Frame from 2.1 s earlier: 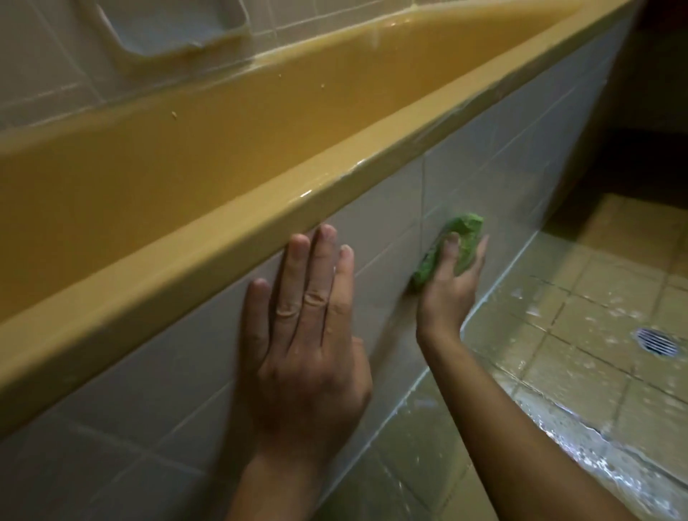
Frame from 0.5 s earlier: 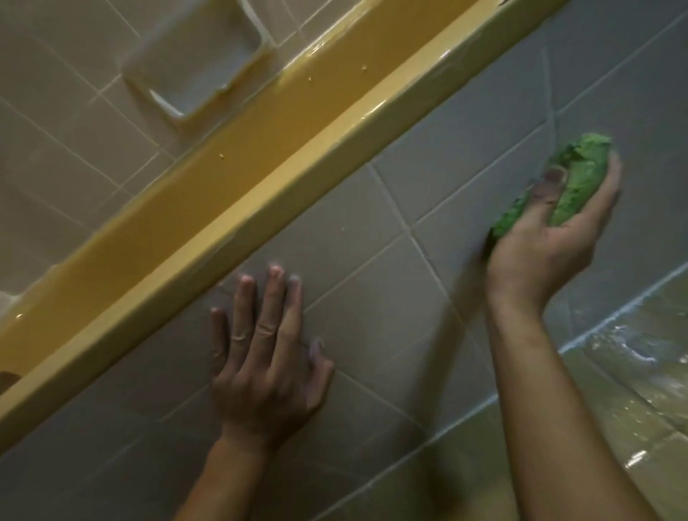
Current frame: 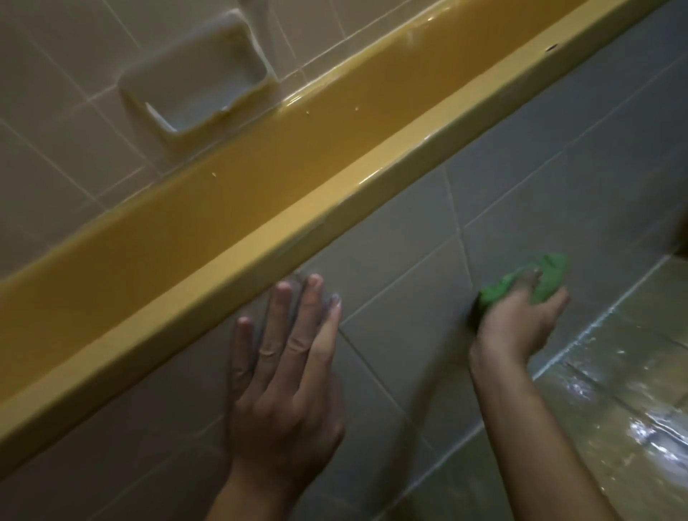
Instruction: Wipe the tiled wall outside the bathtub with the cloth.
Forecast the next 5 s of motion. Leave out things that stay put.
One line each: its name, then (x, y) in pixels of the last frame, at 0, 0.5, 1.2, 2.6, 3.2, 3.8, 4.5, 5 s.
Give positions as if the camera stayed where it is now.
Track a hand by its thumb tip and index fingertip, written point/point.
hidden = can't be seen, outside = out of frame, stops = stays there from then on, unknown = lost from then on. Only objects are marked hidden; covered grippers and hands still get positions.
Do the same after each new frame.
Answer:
green cloth: (532, 279) (497, 356) (485, 355) (500, 345) (597, 106) (565, 231) (521, 274) (517, 346)
left hand: (306, 351)/(320, 288) (293, 367)/(315, 302) (333, 352)/(351, 287) (339, 337)/(356, 270) (365, 321)/(371, 245) (405, 307)/(415, 241) (419, 311)/(433, 240) (395, 343)/(411, 270)
right hand: (536, 271)/(553, 278) (502, 352)/(514, 360) (473, 350)/(505, 351) (493, 343)/(516, 352) (587, 103)/(630, 88) (566, 224)/(595, 225) (503, 275)/(541, 260) (510, 340)/(534, 346)

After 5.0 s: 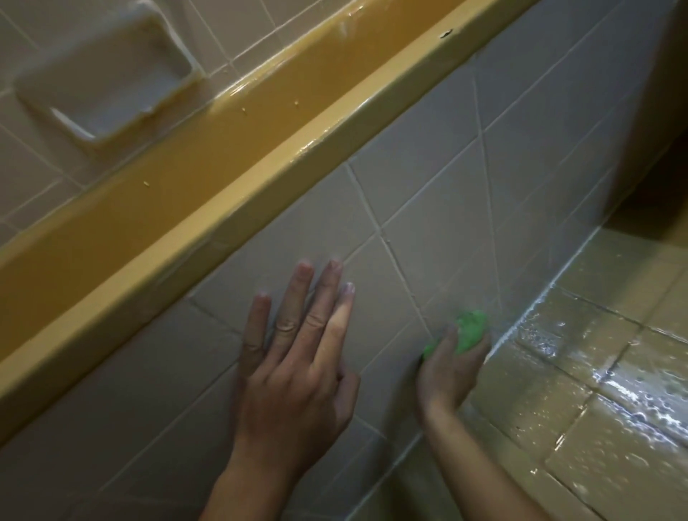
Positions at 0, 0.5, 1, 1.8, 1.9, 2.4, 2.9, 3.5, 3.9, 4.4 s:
green cloth: (463, 332) (446, 276) (472, 233) (521, 26) (584, 8) (555, 26) (535, 101) (529, 192) (535, 142) (531, 245)
left hand: (328, 350)/(336, 273) (340, 339)/(352, 279) (379, 282)/(370, 208) (469, 153)/(466, 75) (473, 142)/(479, 59) (479, 127)/(475, 46) (464, 152)/(473, 82) (473, 160)/(476, 101) (476, 168)/(482, 113) (481, 182)/(489, 131)
right hand: (455, 327)/(480, 329) (425, 281)/(469, 263) (456, 233)/(492, 213) (491, 69)/outside (551, 25)/outside (525, 56)/outside (508, 131)/(524, 74) (506, 199)/(530, 173) (516, 150)/(552, 121) (529, 241)/(549, 236)

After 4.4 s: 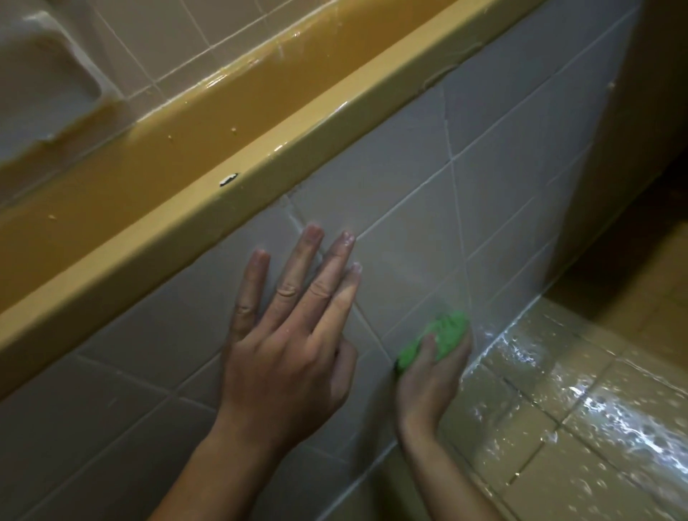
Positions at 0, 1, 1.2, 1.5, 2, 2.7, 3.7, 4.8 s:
green cloth: (439, 337) (499, 44) (573, 37) (553, 120) (545, 174) (510, 268) (525, 114) outside
left hand: (330, 317)/(346, 253) (347, 252)/(358, 182) (387, 204)/(399, 136) (426, 183)/(438, 126) (442, 193)/(457, 138) (423, 232)/(434, 170) (444, 177)/(440, 90) (495, 129)/(513, 36)
right hand: (432, 338)/(463, 325) (466, 53)/outside (563, 11)/(586, 10) (539, 104)/(568, 95) (536, 165)/(558, 160) (506, 253)/(524, 249) (512, 111)/(543, 90) outside

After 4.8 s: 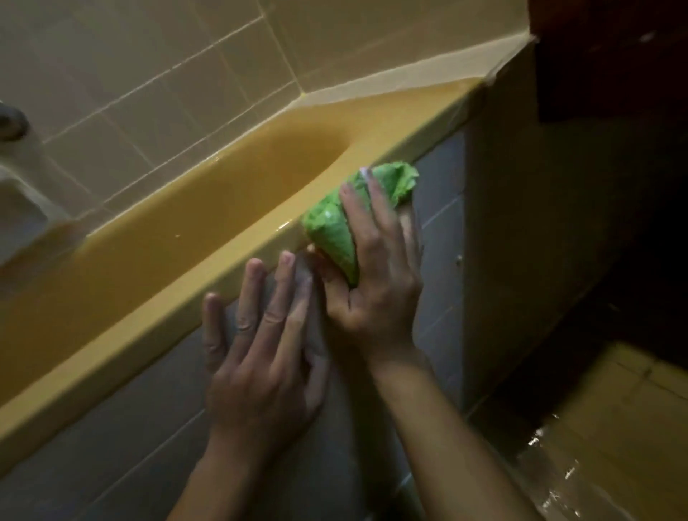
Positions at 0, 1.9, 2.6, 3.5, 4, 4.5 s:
green cloth: (349, 215) (467, 373) (439, 335) (516, 124) (544, 216) (557, 309)
left hand: (298, 337)/(289, 268) (365, 318)/(379, 261) (360, 296)/(370, 243) (415, 234)/(428, 180) (460, 231)/(464, 195) (457, 254)/(464, 212)
right hand: (320, 236)/(353, 185) (486, 343)/(497, 356) (430, 327)/(461, 312) (505, 125)/(542, 105) (524, 228)/(563, 210) (537, 302)/(561, 311)

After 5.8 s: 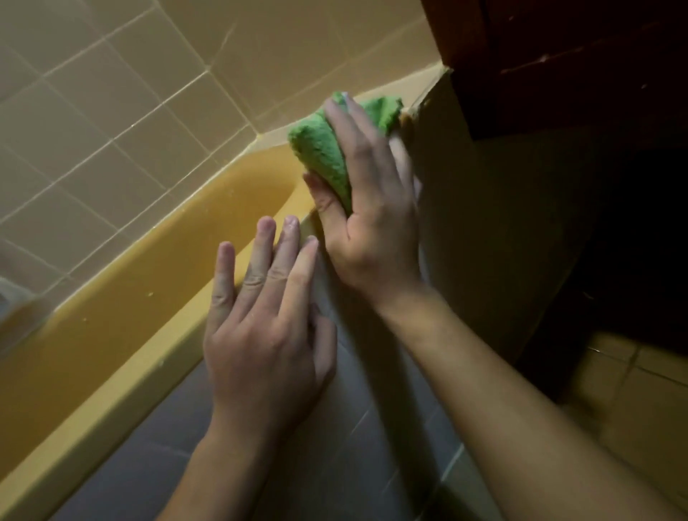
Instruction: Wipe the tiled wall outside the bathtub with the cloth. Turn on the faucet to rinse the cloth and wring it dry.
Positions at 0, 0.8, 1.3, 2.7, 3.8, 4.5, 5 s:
green cloth: (333, 145) (274, 42) hidden hidden outside outside outside
left hand: (305, 294)/(303, 235) (210, 168)/(213, 148) unknown
right hand: (309, 169)/(332, 109) (242, 35)/(277, 16) unknown

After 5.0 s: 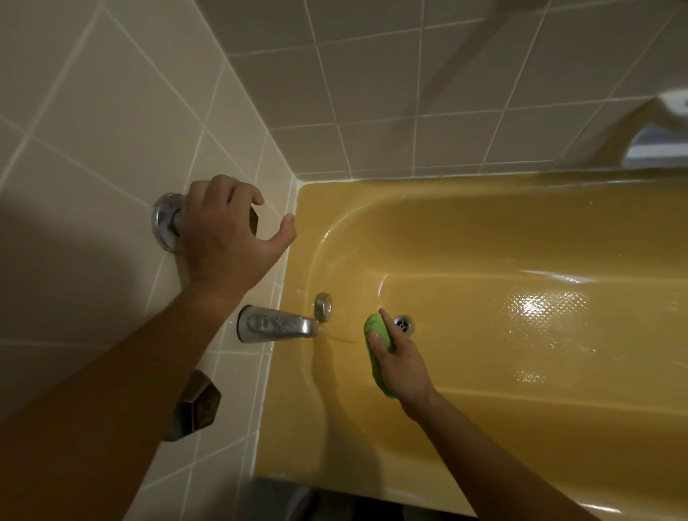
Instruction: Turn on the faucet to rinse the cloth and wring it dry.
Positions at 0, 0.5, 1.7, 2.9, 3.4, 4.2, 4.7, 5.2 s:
green cloth: (377, 346) (389, 341) (369, 333) (355, 334) (356, 335) (362, 331) (358, 331) (358, 326)
faceted metal faucet knob: (243, 221) (223, 216) hidden hidden hidden hidden hidden hidden
left hand: (286, 212)/(252, 204) (290, 180)/(257, 213) (368, 339)/(346, 321) (359, 335)/(344, 312) (357, 332)/(353, 320) (353, 326)/(328, 304) (338, 325)/(351, 322) (340, 319)/(360, 311)
right hand: (371, 332)/(381, 307) (383, 331)/(391, 302) (378, 311)/(381, 295) (360, 328)/(351, 321) (359, 325)/(353, 311) (360, 321)/(364, 299) (345, 363)/(364, 304) (355, 336)/(353, 315)

